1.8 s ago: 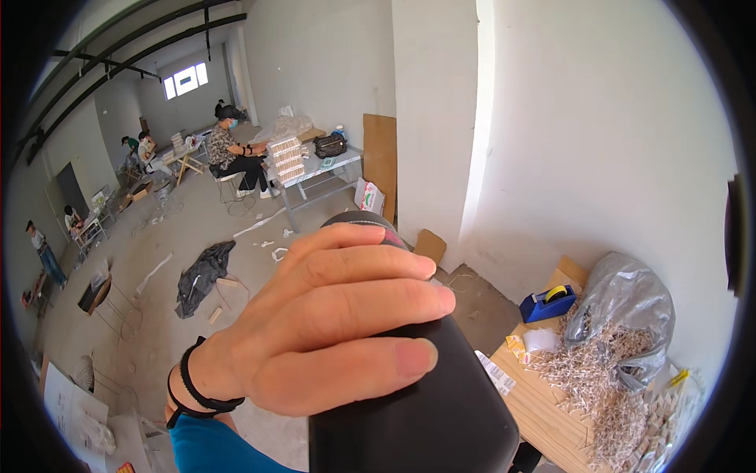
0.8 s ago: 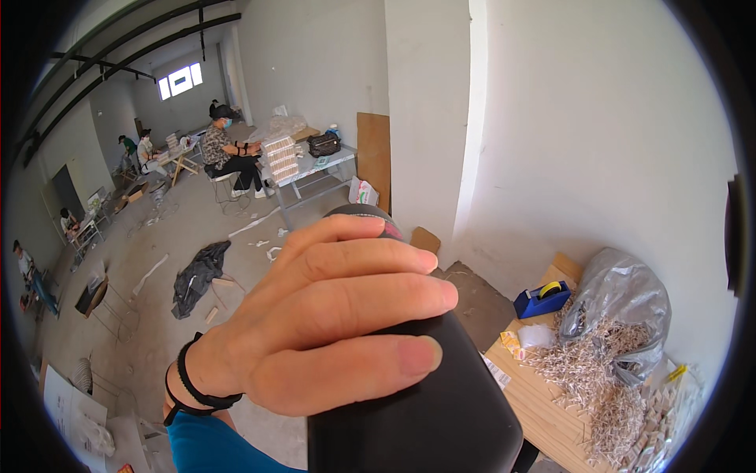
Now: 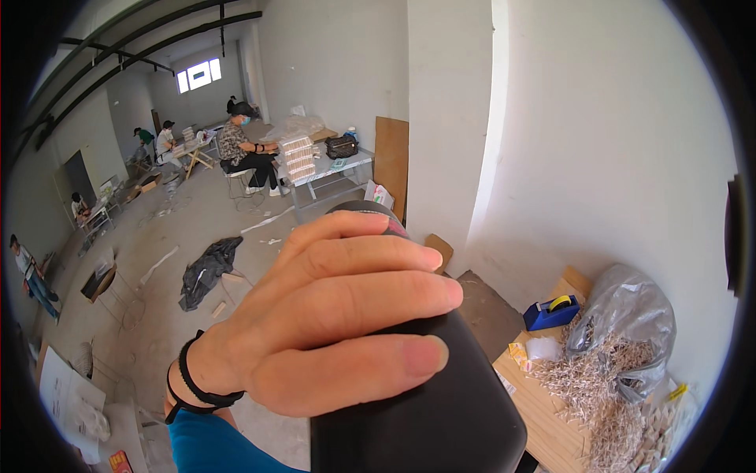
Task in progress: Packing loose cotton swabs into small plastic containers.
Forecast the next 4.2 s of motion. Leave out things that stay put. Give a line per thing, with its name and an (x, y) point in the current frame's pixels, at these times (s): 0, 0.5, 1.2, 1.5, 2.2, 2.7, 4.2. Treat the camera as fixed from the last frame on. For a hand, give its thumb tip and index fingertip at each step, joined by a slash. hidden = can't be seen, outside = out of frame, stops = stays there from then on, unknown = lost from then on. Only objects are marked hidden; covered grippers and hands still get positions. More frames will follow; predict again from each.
black water bottle: (408, 384) (390, 381) (405, 382) (405, 377) (416, 388) (421, 388) (409, 388)
left hand: (415, 371)/(420, 346) (399, 368)/(395, 342) (418, 361)/(419, 342) (415, 358)/(410, 341) (425, 370)/(430, 346) (432, 368)/(438, 345) (406, 370)/(424, 350)
right hand: (447, 427)/(448, 415) (438, 420)/(443, 406) stops

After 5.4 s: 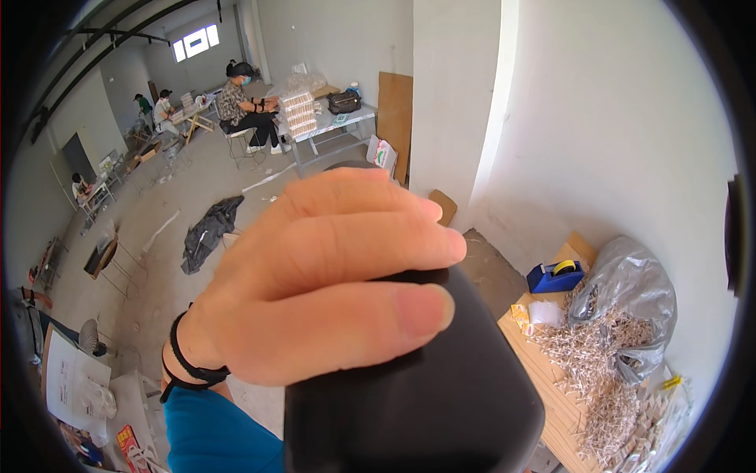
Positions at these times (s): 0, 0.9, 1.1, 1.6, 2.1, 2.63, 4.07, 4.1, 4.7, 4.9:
black water bottle: (402, 355) (492, 396) (498, 392) (492, 388) (498, 405) (420, 336) (407, 369) (406, 369) (391, 377) (394, 380)
steel bottle cap: hidden hidden hidden hidden hidden hidden (440, 370) (439, 370) (431, 382) (431, 383)
left hand: (423, 318)/(419, 300) (498, 378)/(529, 325) (506, 374)/(539, 318) (502, 360)/(531, 315) (500, 373)/(558, 325) (424, 320)/(457, 285) (405, 387)/(414, 352) (404, 387)/(412, 353) (391, 394)/(393, 361) (393, 398)/(396, 365)
right hand: (439, 380)/(434, 377) (437, 378)/(433, 377) (437, 377)/(433, 376) (437, 378)/(433, 376) (436, 377)/(432, 376) (450, 379)/(442, 378) (429, 383)/(444, 352) (427, 383)/(441, 352) (423, 395)/(431, 371) (419, 389)/(427, 364)

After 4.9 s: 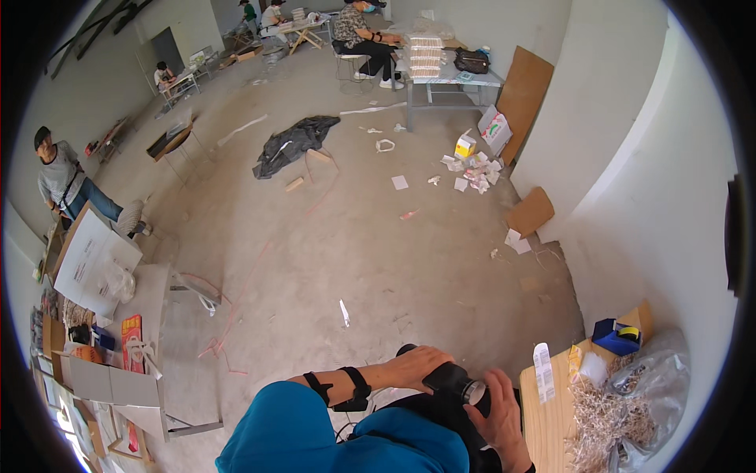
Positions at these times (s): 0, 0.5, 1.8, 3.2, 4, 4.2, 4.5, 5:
black water bottle: (442, 375) (439, 373) (445, 375) hidden outside stops
left hand: (431, 392)/(452, 362) (431, 390)/(450, 359) (437, 399)/(450, 363) (492, 425)/(518, 422) (490, 435)/(512, 423) (492, 435)/(511, 424) (491, 433)/(515, 426) (493, 429)/(519, 425)
right hand: (468, 400)/(488, 379) (470, 403)/(490, 374) (457, 388)/(481, 371) unknown

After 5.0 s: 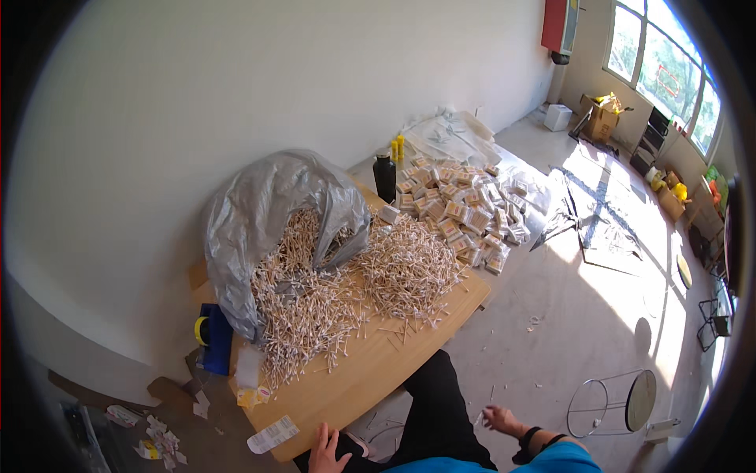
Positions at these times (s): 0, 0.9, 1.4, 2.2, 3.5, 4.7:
left hand: (348, 454)/(333, 429) outside outside outside (280, 419)/(273, 415) (237, 369)/(233, 371)
right hand: (482, 411)/(484, 412) (422, 398)/(405, 394) (462, 418)/(456, 400) (462, 414)/(471, 387) (466, 400)/(474, 383) (466, 406)/(465, 393)

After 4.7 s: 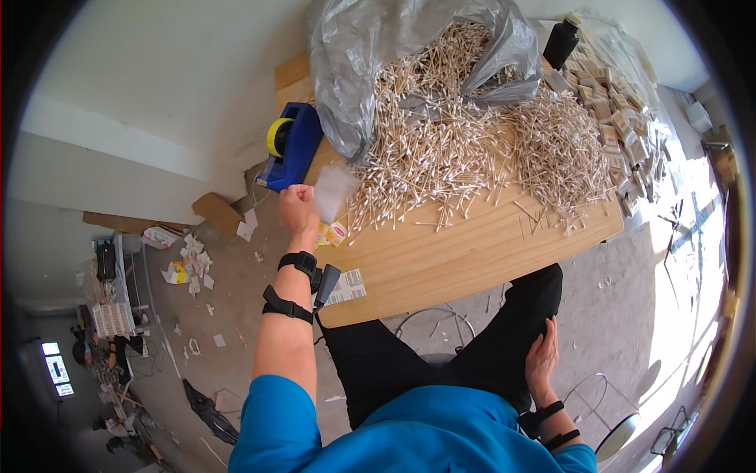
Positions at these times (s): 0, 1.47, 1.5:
small clear plastic bag: (331, 192) (326, 326) (327, 327)
left hand: (312, 190)/(306, 190) (327, 348)/(322, 345) (326, 347)/(323, 344)
right hand: (543, 336)/(549, 320) (322, 340)/(339, 340) (323, 341)/(340, 340)

